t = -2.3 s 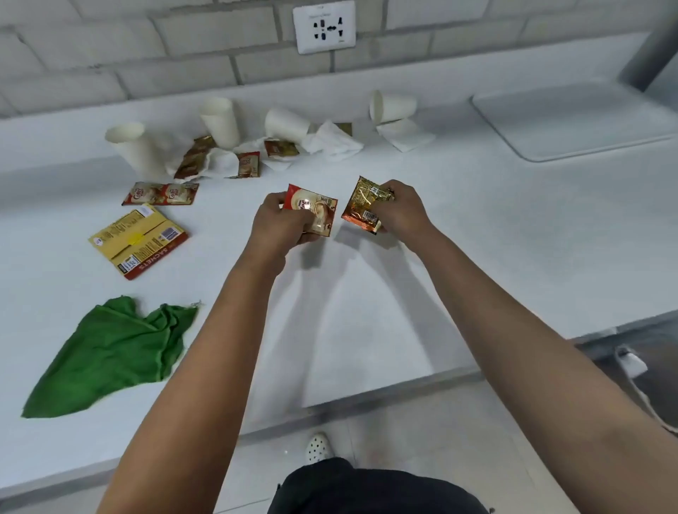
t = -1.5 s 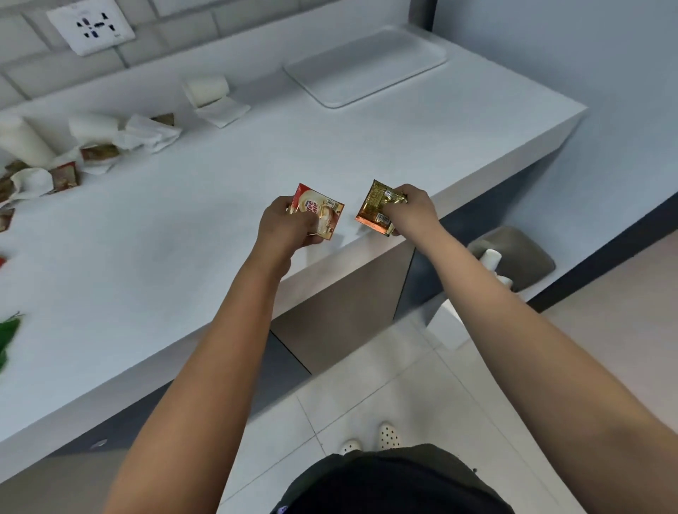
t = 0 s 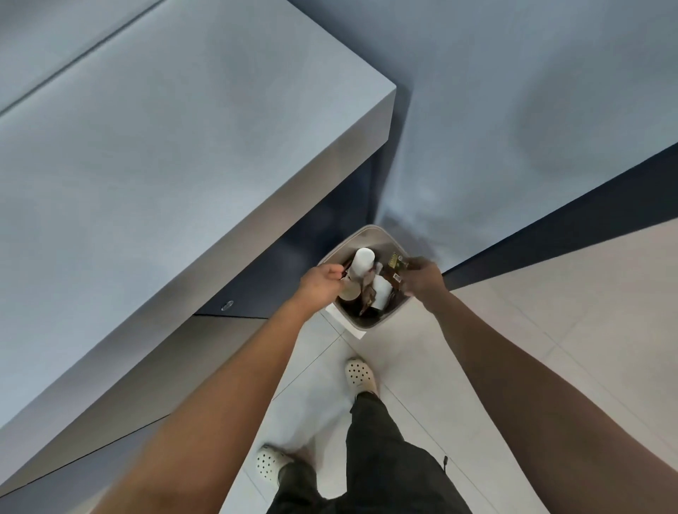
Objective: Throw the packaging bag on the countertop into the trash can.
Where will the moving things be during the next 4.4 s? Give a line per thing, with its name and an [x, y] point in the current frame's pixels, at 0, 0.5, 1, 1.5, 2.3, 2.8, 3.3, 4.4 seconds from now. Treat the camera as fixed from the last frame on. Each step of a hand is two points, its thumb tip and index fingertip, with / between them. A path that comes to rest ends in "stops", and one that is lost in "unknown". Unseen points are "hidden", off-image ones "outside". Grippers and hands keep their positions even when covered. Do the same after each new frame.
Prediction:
gold coffee sachet: [396, 266] [377, 297] hidden hidden hidden hidden hidden hidden
left hand: [342, 285]/[342, 270] [321, 289]/[328, 276] [148, 360]/[165, 327] outside outside outside outside outside
right hand: [400, 274]/[397, 267] [389, 280]/[382, 276] [214, 304]/[211, 297] outside outside outside outside outside

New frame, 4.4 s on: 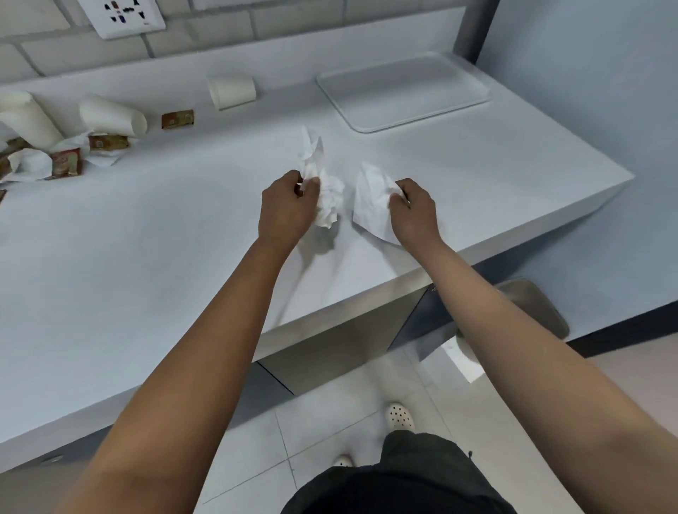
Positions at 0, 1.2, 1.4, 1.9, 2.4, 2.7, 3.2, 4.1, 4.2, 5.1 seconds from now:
crumpled white tissue: [321, 182] [511, 293] [503, 302] [497, 328] stops
folded white napkin: [377, 203] [585, 294] [565, 307] [559, 315] [598, 322] stops
left hand: [310, 178]/[304, 197] [538, 285]/[532, 282] [527, 294]/[520, 291] [515, 303]/[509, 300] [557, 271]/[558, 266] [502, 238]/[505, 231] [307, 256]/[302, 238] [205, 132]/[202, 127] [198, 120]/[197, 118] [179, 115]/[159, 105]
right hand: [400, 199]/[391, 201] [596, 302]/[592, 297] [576, 314]/[563, 305] [553, 322]/[543, 317] [581, 267]/[577, 263] [534, 232]/[527, 227] [359, 244]/[352, 236] [276, 128]/[271, 121] [268, 120]/[263, 112] [237, 108]/[222, 69]

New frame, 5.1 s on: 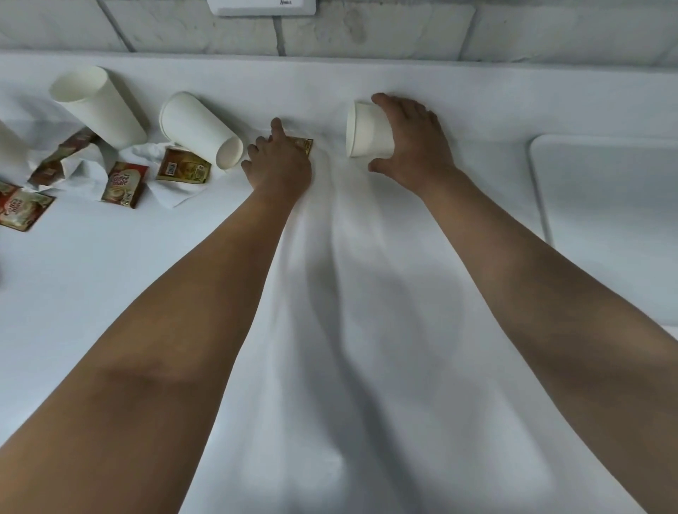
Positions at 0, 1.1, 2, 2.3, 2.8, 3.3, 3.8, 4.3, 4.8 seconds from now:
gold coffee sachet: [297, 147] [308, 334] outside outside outside hidden hidden hidden hidden
white paper cup: [376, 129] [418, 314] outside outside outside outside outside hidden hidden
left hand: [289, 149]/[270, 123] [280, 332]/[286, 336] outside outside outside outside outside outside outside
right hand: [374, 163]/[379, 95] [391, 378]/[452, 301] outside outside outside outside outside outside outside

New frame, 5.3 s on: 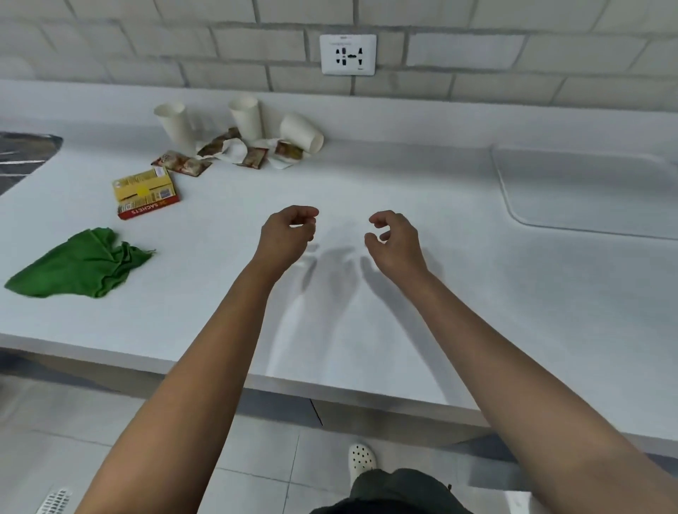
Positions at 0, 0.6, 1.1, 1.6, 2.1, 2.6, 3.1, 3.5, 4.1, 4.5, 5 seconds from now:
yellow sachet box: [145, 192] [145, 192] [148, 188] [154, 197] [158, 195] [234, 181] [427, 284] [623, 406] outside outside outside
red creamer sachet: [253, 157] [253, 157] [253, 157] [257, 156] [261, 155] [330, 177] [573, 369] outside outside outside outside
left hand: [308, 224]/[319, 213] [208, 194]/[214, 183] [159, 189]/[115, 175] [157, 200]/[109, 170] [153, 194]/[137, 170] [218, 177]/[213, 145] [413, 286]/[416, 247] [596, 392]/[598, 340] outside outside outside
right hand: [369, 235]/[369, 222] [289, 190]/[288, 182] [254, 157]/[254, 162] [251, 155]/[276, 160] [261, 162]/[266, 153] [334, 189]/[333, 181] [585, 395]/[579, 379] outside outside outside outside

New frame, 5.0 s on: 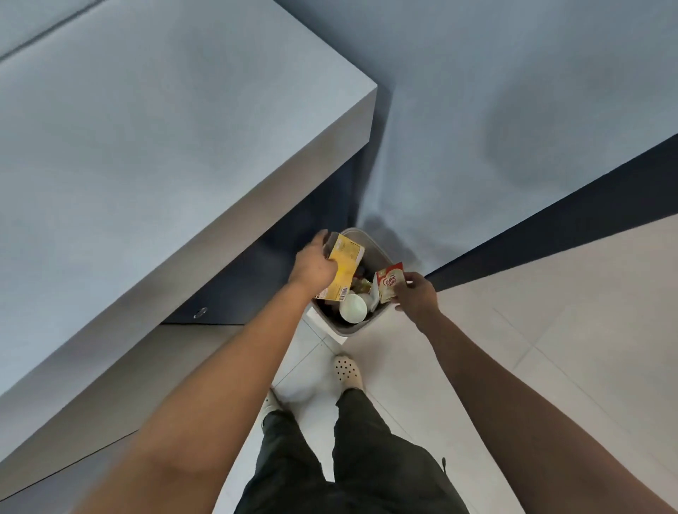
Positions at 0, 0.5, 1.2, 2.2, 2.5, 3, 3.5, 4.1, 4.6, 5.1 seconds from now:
red creamer sachet: [390, 282] [370, 269] hidden hidden hidden hidden hidden hidden hidden hidden
left hand: [329, 261]/[325, 232] [327, 285]/[325, 267] [272, 289]/[280, 266] outside outside outside outside outside outside outside
right hand: [398, 285]/[395, 280] [384, 278]/[381, 269] [298, 259]/[293, 257] outside outside outside outside outside outside outside

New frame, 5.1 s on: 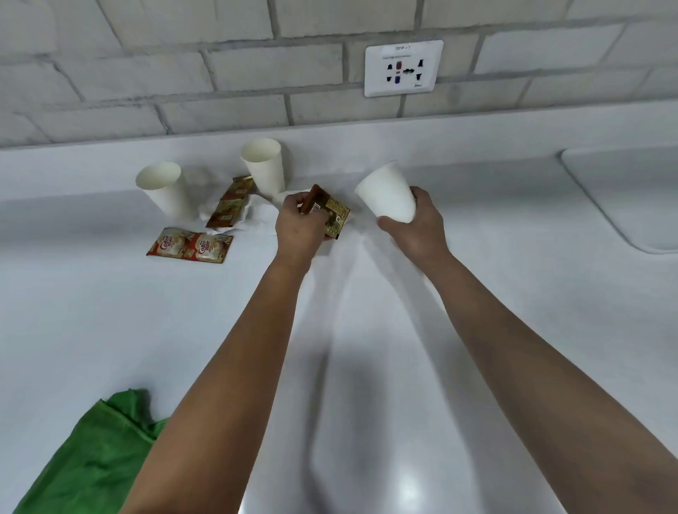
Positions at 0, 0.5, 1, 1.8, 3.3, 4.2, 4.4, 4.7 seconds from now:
gold coffee sachet: [325, 212] [399, 273] [534, 366] outside hidden hidden hidden hidden
white paper cup: [387, 193] [493, 244] [640, 338] outside outside hidden hidden hidden
left hand: [322, 216]/[313, 198] [393, 277]/[381, 248] [532, 372]/[514, 334] outside outside outside outside [412, 414]/[403, 381]
right hand: [381, 219]/[405, 190] [484, 279]/[511, 240] [639, 382]/[667, 334] outside outside outside outside/[641, 485] [507, 372]/[491, 347]

